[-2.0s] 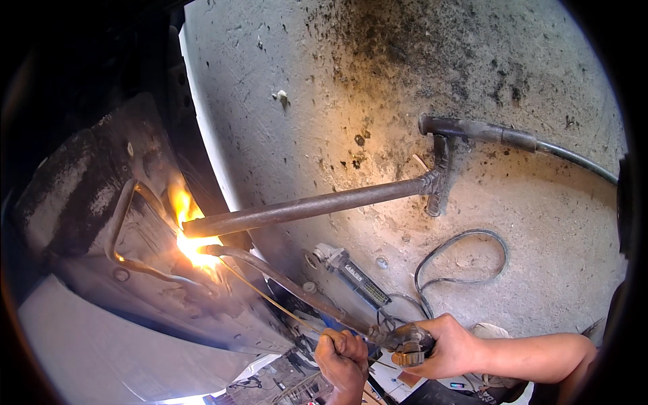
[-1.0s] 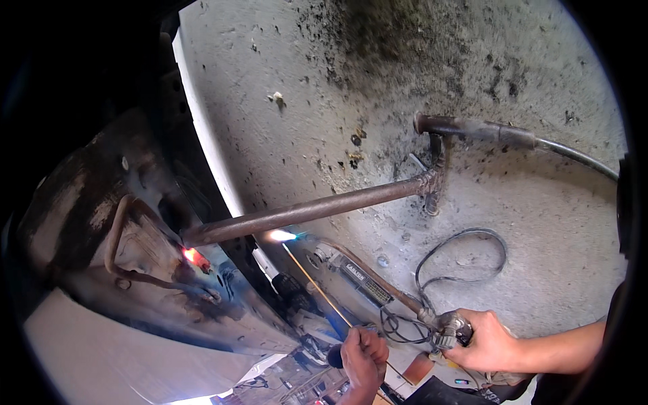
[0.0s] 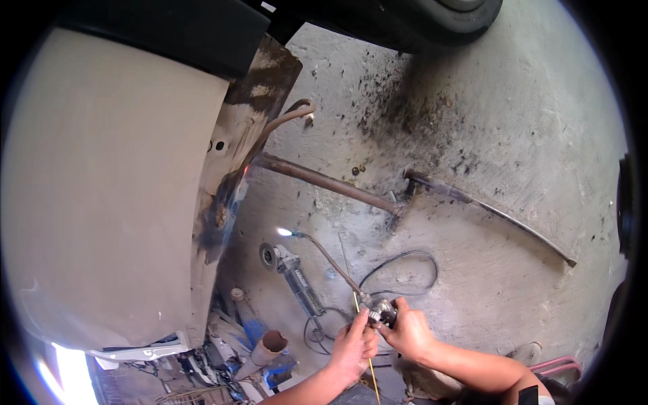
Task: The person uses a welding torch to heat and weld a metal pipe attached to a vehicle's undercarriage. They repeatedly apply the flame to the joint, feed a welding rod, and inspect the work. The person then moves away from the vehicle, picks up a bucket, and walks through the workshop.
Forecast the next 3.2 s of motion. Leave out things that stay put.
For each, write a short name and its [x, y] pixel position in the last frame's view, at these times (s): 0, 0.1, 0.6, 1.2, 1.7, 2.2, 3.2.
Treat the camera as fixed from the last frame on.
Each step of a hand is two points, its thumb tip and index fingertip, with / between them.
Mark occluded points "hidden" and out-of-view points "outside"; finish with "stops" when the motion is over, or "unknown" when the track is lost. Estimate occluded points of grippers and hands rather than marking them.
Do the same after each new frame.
gas welding torch: [366, 300] [365, 298] [371, 288] [450, 260] [469, 235] [527, 262] [562, 241]
thin brass welding rod: [360, 320] [358, 316] [356, 300] [303, 372] outside outside outside
left hand: [364, 311]/[375, 327] [364, 311]/[373, 326] [362, 299]/[368, 318] [301, 398]/[304, 396] outside outside outside
right hand: [378, 326]/[395, 309] [378, 325]/[395, 308] [383, 313]/[403, 302] [464, 289]/[479, 285] [476, 263]/[490, 261] [523, 282]/[536, 283] [556, 261]/[563, 264]

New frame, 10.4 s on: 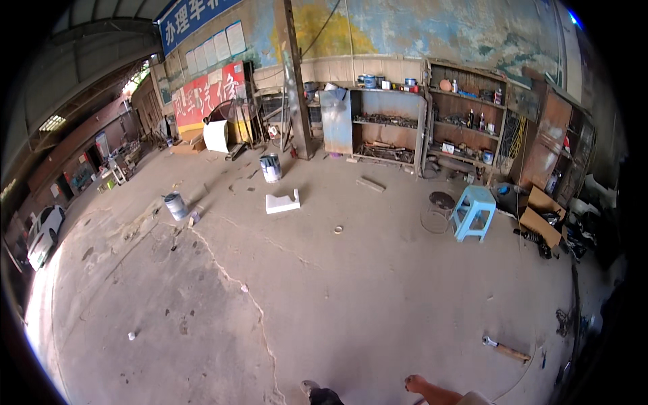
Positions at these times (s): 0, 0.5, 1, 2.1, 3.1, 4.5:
left hand: outside [284, 320]/[283, 321] [264, 270]/[264, 275] [244, 216]/[245, 221] [233, 180]/[234, 183] [228, 163]/[229, 165]
right hand: [403, 383]/[404, 385] [380, 348]/[380, 352] [354, 287]/[357, 287] [333, 227]/[334, 231] [284, 195]/[286, 198] [270, 171]/[270, 173]

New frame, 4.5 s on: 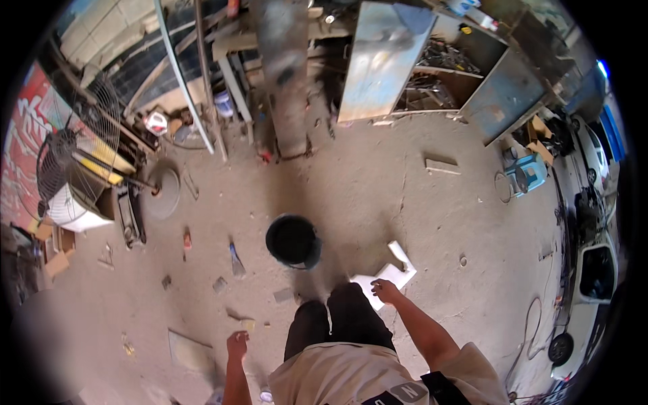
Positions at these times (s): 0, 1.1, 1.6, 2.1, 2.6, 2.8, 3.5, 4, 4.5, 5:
dark blue-grey rag: [312, 253] [313, 251] [286, 242] [301, 254] [296, 258] [293, 260] [285, 266] [347, 249] [470, 367] outside
left hand: [244, 335]/[248, 336] [291, 359]/[294, 357] [301, 372]/[304, 370] [333, 388]/[336, 387] [330, 387]/[333, 386] [323, 385]/[325, 384] [290, 377]/[292, 376] [267, 333]/[268, 328] [438, 293]/[436, 288] [484, 307]/[481, 303]
right hand: [376, 286]/[373, 285] [315, 253]/[324, 255] [291, 254]/[299, 256] [298, 256]/[301, 254] [303, 252]/[305, 249] [299, 261]/[300, 259] [285, 260]/[286, 258] [359, 249]/[350, 240] [471, 370]/[476, 362] outside

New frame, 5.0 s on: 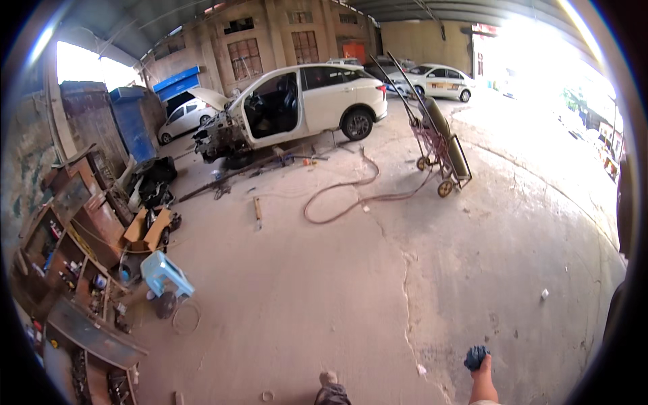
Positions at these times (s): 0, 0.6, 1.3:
dark blue-grey rag: [475, 357] [436, 281] [401, 172]
left hand: outside [267, 284]/[263, 286] [294, 213]/[294, 217]
right hand: [484, 352]/[481, 357] [445, 276]/[442, 280] [407, 169]/[403, 167]

